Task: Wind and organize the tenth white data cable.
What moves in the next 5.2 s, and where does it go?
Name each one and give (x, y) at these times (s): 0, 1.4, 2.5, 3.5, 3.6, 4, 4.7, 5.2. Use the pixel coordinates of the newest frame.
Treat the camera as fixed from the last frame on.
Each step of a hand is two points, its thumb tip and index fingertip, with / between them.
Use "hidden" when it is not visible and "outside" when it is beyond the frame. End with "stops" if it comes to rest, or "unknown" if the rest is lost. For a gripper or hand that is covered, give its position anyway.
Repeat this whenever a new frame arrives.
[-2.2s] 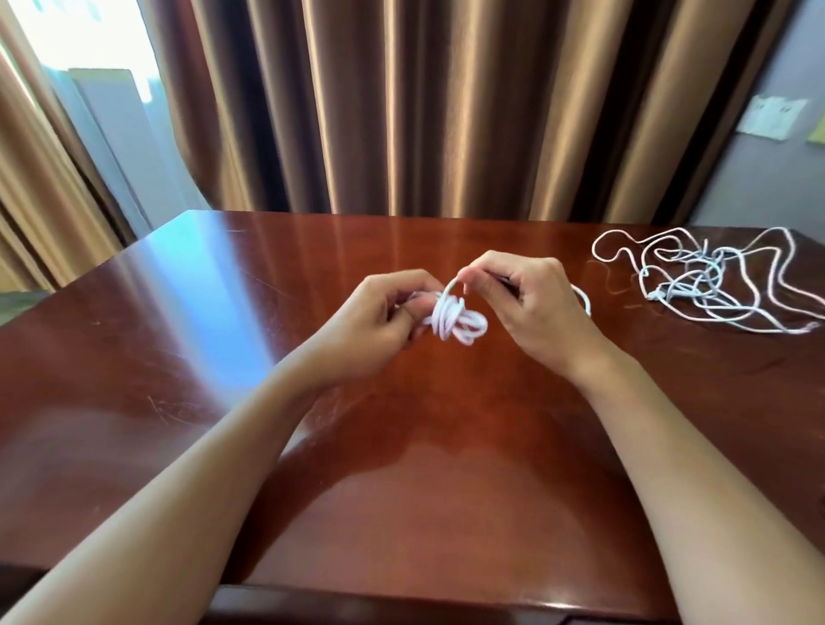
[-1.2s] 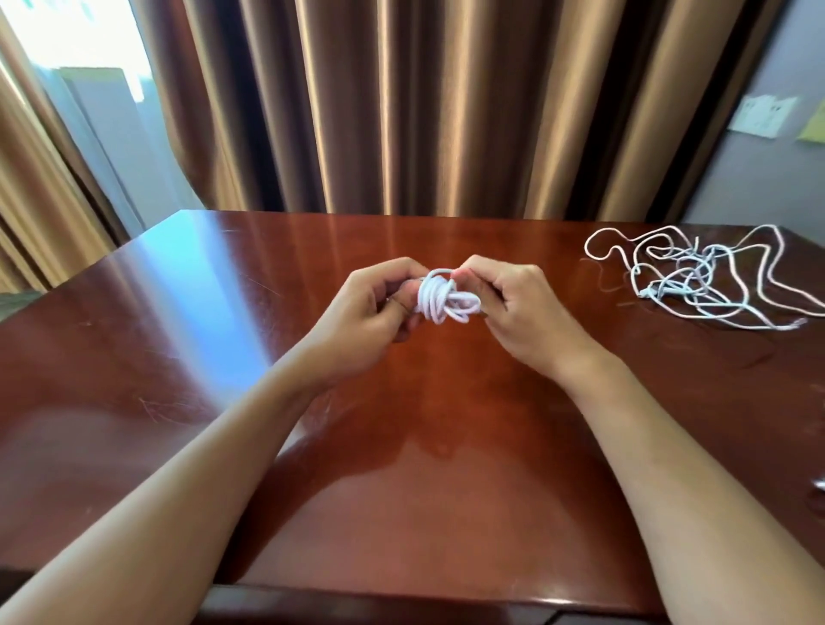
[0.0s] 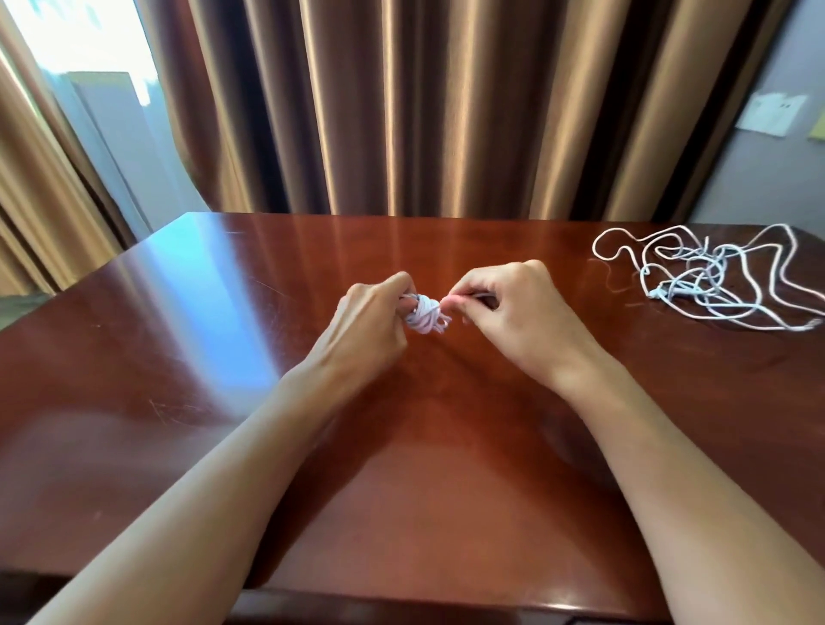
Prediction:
white data cable: (425, 313) (417, 271) (450, 253) (454, 265) (455, 265) (469, 266) (448, 273) (445, 281)
left hand: (399, 303)/(409, 309) (399, 276)/(412, 288) (423, 268)/(437, 256) (425, 276)/(433, 263) (427, 277)/(435, 267) (439, 280)/(447, 265) (454, 295)/(436, 283) (446, 289)/(447, 270)
right hand: (443, 299)/(445, 305) (417, 291)/(415, 284) (431, 278)/(432, 279) (437, 278)/(431, 294) (437, 276)/(431, 291) (455, 258)/(466, 239) (451, 252)/(443, 266) (443, 274)/(450, 271)

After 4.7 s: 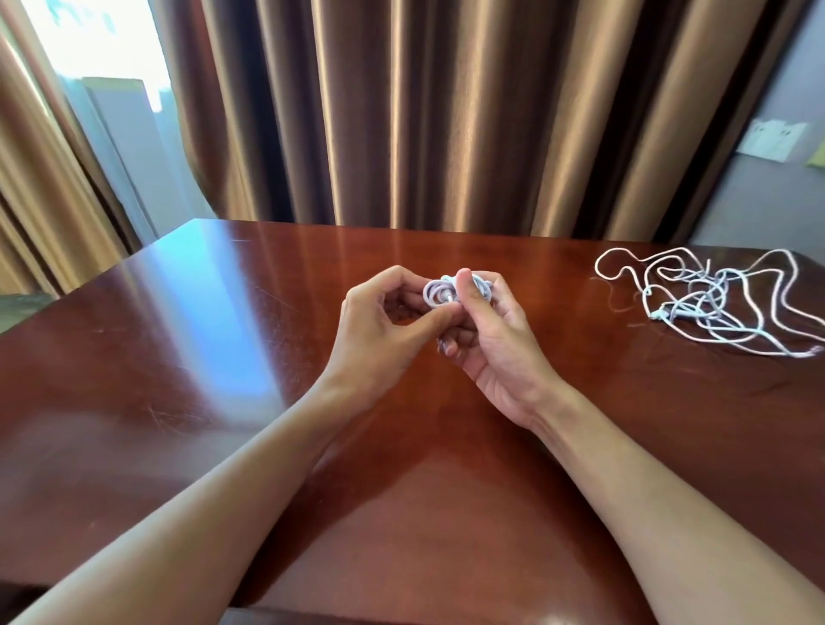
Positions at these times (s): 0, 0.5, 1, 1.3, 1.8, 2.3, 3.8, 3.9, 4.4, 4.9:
white data cable: (452, 290) (450, 298) (453, 304) (450, 314) (467, 317) (466, 315) (682, 391) (736, 404) (783, 449) (781, 450)
left hand: (458, 312)/(441, 299) (450, 305)/(452, 287) (450, 314)/(448, 293) (460, 320)/(446, 302) (474, 319)/(458, 307) (449, 310)/(440, 325) (650, 374)/(629, 403) (711, 394)/(675, 418) (780, 410)/(726, 442) (694, 331)/(676, 294)
right hand: (457, 270)/(448, 283) (447, 291)/(455, 288) (455, 304)/(432, 287) (445, 288)/(439, 299) (458, 296)/(447, 312) (456, 280)/(445, 322) (669, 377)/(660, 384) (719, 389)/(713, 404) (772, 409)/(748, 403) (745, 334)/(733, 327)

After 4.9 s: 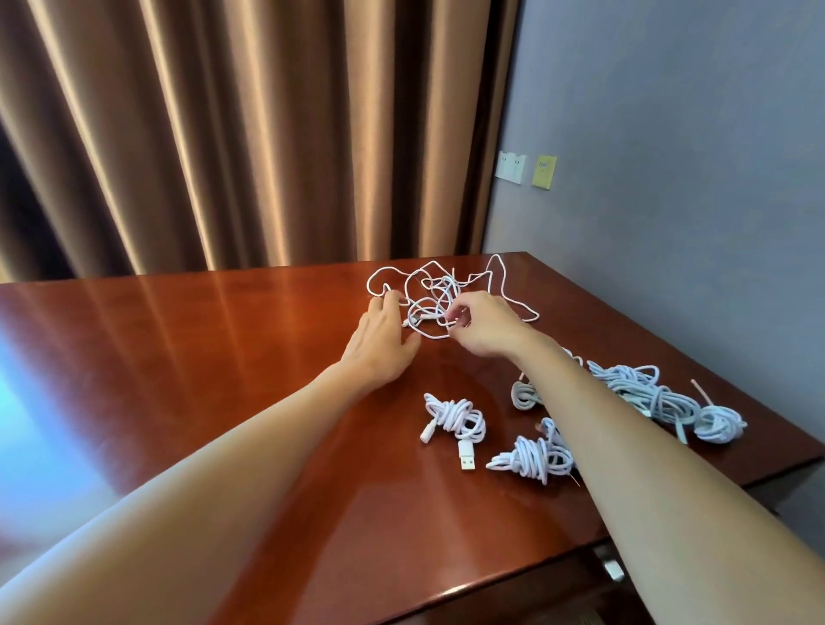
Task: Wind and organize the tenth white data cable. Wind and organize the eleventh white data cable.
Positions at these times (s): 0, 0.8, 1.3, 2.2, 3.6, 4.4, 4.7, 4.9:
white data cable: (429, 309) (415, 288) (302, 272) (185, 356) (181, 378) (170, 363) (166, 363) (155, 368)
left hand: (418, 333)/(405, 304) (365, 234)/(382, 253) (218, 210)/(251, 220) (86, 312)/(122, 336) (51, 314)/(96, 330) (95, 335)/(120, 342) (49, 314)/(74, 326) (26, 304)/(33, 321)
right hand: (451, 329)/(444, 325) (445, 296)/(449, 316) (344, 219)/(330, 243) (207, 276)/(214, 262) (207, 297)/(207, 251) (164, 312)/(145, 321) (147, 348)/(130, 367) (112, 358)/(105, 405)

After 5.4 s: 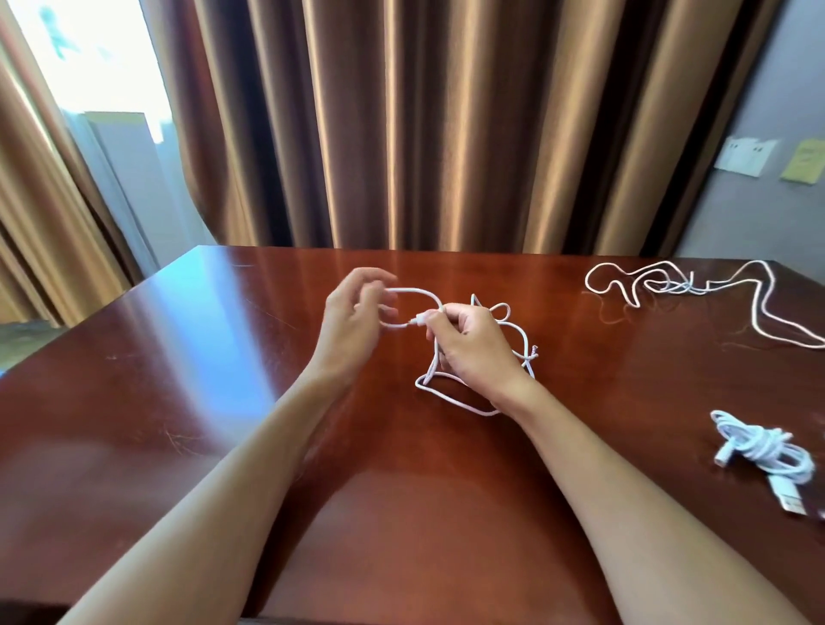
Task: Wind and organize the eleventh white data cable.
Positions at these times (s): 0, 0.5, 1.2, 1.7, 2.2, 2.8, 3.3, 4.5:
white data cable: (437, 332) (433, 339) (421, 334) (423, 327) (434, 336) (426, 308) (422, 319) (421, 330)
left hand: (372, 286)/(394, 283) (417, 312)/(427, 330) (424, 319)/(432, 311) (424, 307)/(431, 317) (414, 319)/(428, 306) (391, 288)/(400, 284) (423, 310)/(438, 303) (387, 289)/(407, 299)
right hand: (425, 311)/(425, 339) (420, 303)/(419, 335) (404, 301)/(394, 340) (386, 338)/(387, 359) (440, 329)/(428, 356) (405, 321)/(435, 341) (373, 323)/(403, 280) (388, 337)/(433, 369)

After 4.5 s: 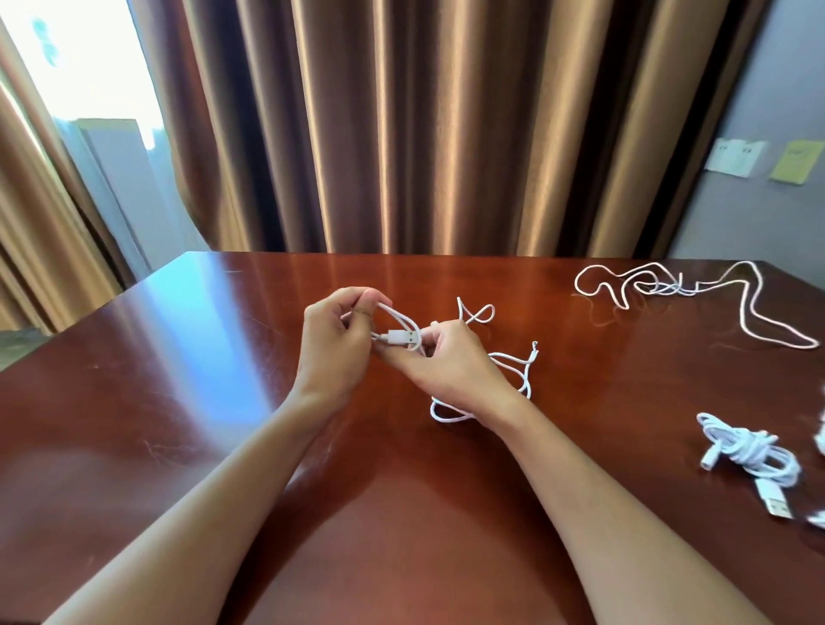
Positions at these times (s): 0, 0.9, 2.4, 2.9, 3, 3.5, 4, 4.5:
white data cable: (405, 335) (449, 314) (392, 329) (389, 333) (390, 336) (385, 332) (378, 330) (392, 337)
left hand: (371, 294)/(391, 304) (417, 329)/(427, 336) (373, 287)/(370, 327) (379, 284)/(385, 319) (378, 280)/(398, 322) (352, 274)/(358, 333) (377, 320)/(370, 348) (421, 336)/(427, 343)
right hand: (371, 343)/(418, 375) (428, 288)/(423, 309) (406, 297)/(406, 340) (398, 309)/(410, 345) (396, 315)/(410, 350) (370, 351)/(371, 343) (336, 349)/(388, 365) (371, 319)/(361, 339)

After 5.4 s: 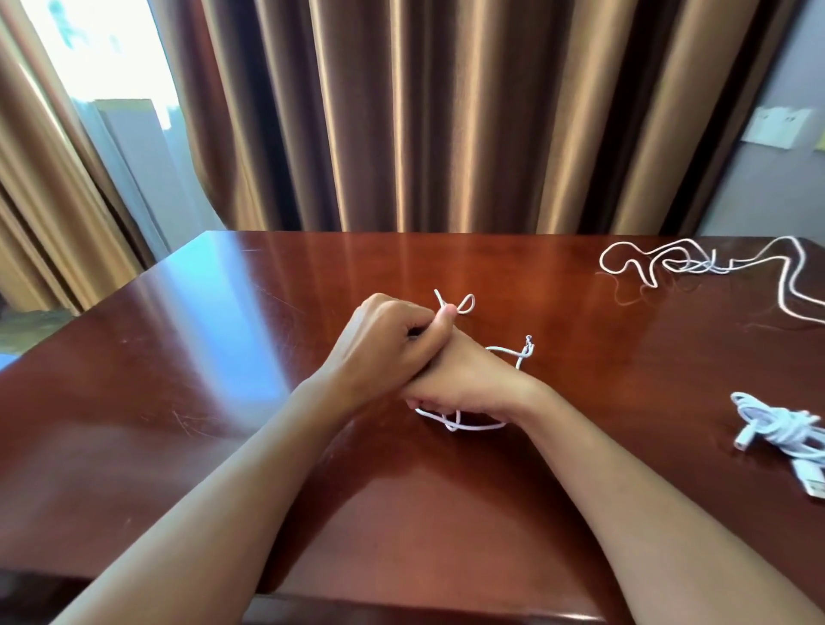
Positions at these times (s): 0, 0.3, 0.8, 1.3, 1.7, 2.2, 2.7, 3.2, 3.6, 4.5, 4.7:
white data cable: (454, 417) (409, 323) (407, 314) (432, 316) (422, 330) (402, 300) (416, 309) (448, 306) (430, 323) (396, 321) (399, 317)
left hand: (450, 300)/(403, 340) (377, 252)/(369, 315) (425, 299)/(447, 326) (405, 257)/(424, 273) (413, 261)/(380, 316) (366, 262)/(382, 315) (401, 292)/(405, 326) (415, 284)/(451, 322) (457, 297)/(448, 299) (367, 255)/(381, 316) (380, 257)/(374, 309)
right hand: (410, 386)/(404, 386) (382, 344)/(408, 367) (374, 311)/(386, 290) (410, 311)/(418, 343) (387, 355)/(399, 363) (385, 311)/(438, 317) (368, 326)/(398, 307) (416, 283)/(412, 305) (408, 356)/(403, 359) (394, 307)/(383, 325) (402, 305)/(391, 325)

